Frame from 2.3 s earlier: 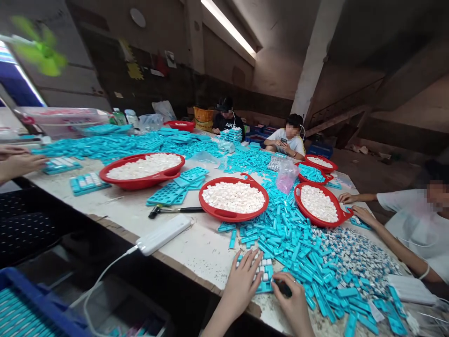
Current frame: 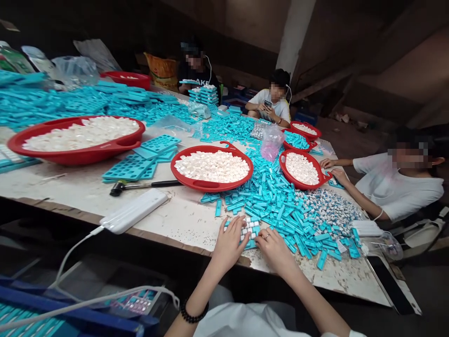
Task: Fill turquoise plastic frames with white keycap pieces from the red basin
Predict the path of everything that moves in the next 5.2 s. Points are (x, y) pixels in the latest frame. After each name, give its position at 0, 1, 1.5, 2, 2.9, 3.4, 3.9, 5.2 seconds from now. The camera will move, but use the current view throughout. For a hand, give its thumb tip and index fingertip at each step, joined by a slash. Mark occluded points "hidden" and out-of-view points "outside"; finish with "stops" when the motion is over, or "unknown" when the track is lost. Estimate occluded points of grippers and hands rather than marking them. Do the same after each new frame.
long turquoise keycap: hidden hidden (316, 253) (323, 254) (255, 257) (247, 251) (252, 245) (255, 243)
left hand: (248, 231)/(248, 224) (250, 231)/(249, 227) (251, 232)/(245, 236) (248, 234)/(248, 220) (255, 260)/(252, 261) (247, 254)/(234, 267) (253, 248)/(242, 257) (251, 248)/(257, 243)
right hand: (257, 242)/(255, 242) (261, 245)/(259, 244) (314, 246)/(319, 259) (313, 245)/(311, 240) (262, 254)/(261, 254) (273, 257)/(270, 269) (279, 247)/(278, 258) (261, 246)/(256, 237)

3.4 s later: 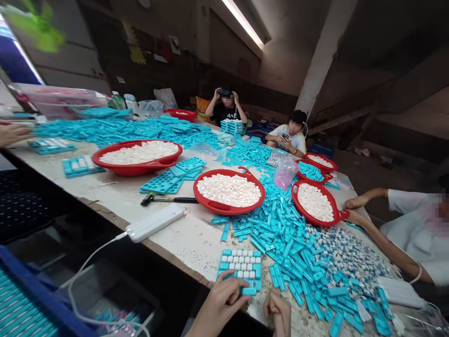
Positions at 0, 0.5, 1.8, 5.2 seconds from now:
long turquoise keycap: (248, 291) (254, 284) (258, 281) (254, 283)
left hand: (248, 294)/(232, 307) (255, 288)/(242, 297) (253, 287)/(260, 282) unknown
right hand: (277, 305)/(272, 321) (284, 292)/(281, 308) (264, 286)/(260, 275) unknown

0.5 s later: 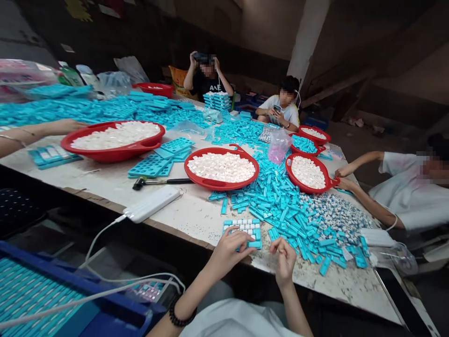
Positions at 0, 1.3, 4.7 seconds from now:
left hand: (254, 246)/(243, 253) (252, 246)/(258, 241) unknown
right hand: (278, 246)/(277, 257) (262, 244)/(258, 236) unknown

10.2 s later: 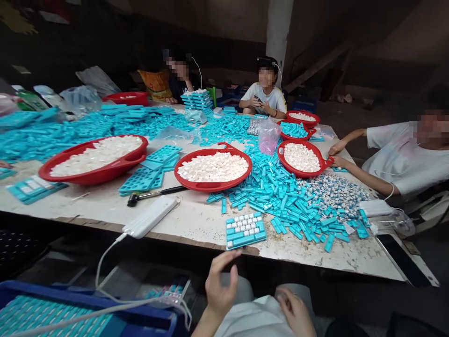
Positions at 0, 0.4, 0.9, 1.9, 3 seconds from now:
turquoise frame filled with white keycaps: (246, 230) (249, 227) (248, 237) (240, 266) (230, 292)
long turquoise keycap: (260, 236) (261, 234) (264, 244) (264, 274) (248, 310)
right hand: (276, 297)/(274, 291) (313, 287)/(310, 291) (276, 278)/(275, 272) (270, 252)/(267, 275) (243, 279)/(244, 286)

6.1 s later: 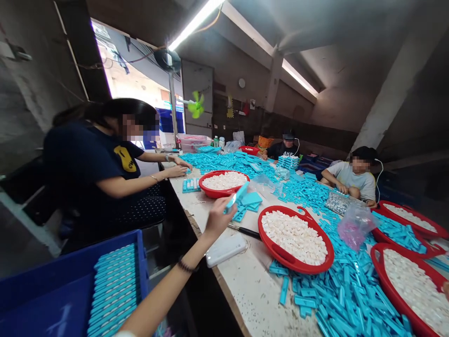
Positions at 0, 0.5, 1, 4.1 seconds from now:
empty turquoise plastic frame: (236, 198) (252, 261) outside hidden

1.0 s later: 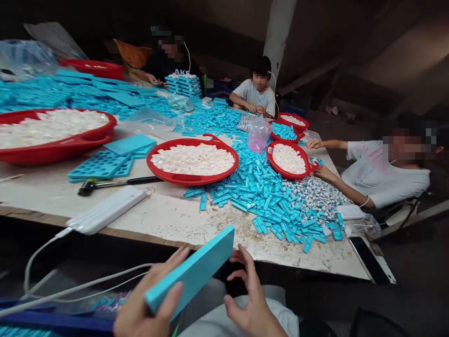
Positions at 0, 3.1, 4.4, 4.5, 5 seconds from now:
empty turquoise plastic frame: (192, 271) hidden (245, 229) (251, 228) (251, 230)

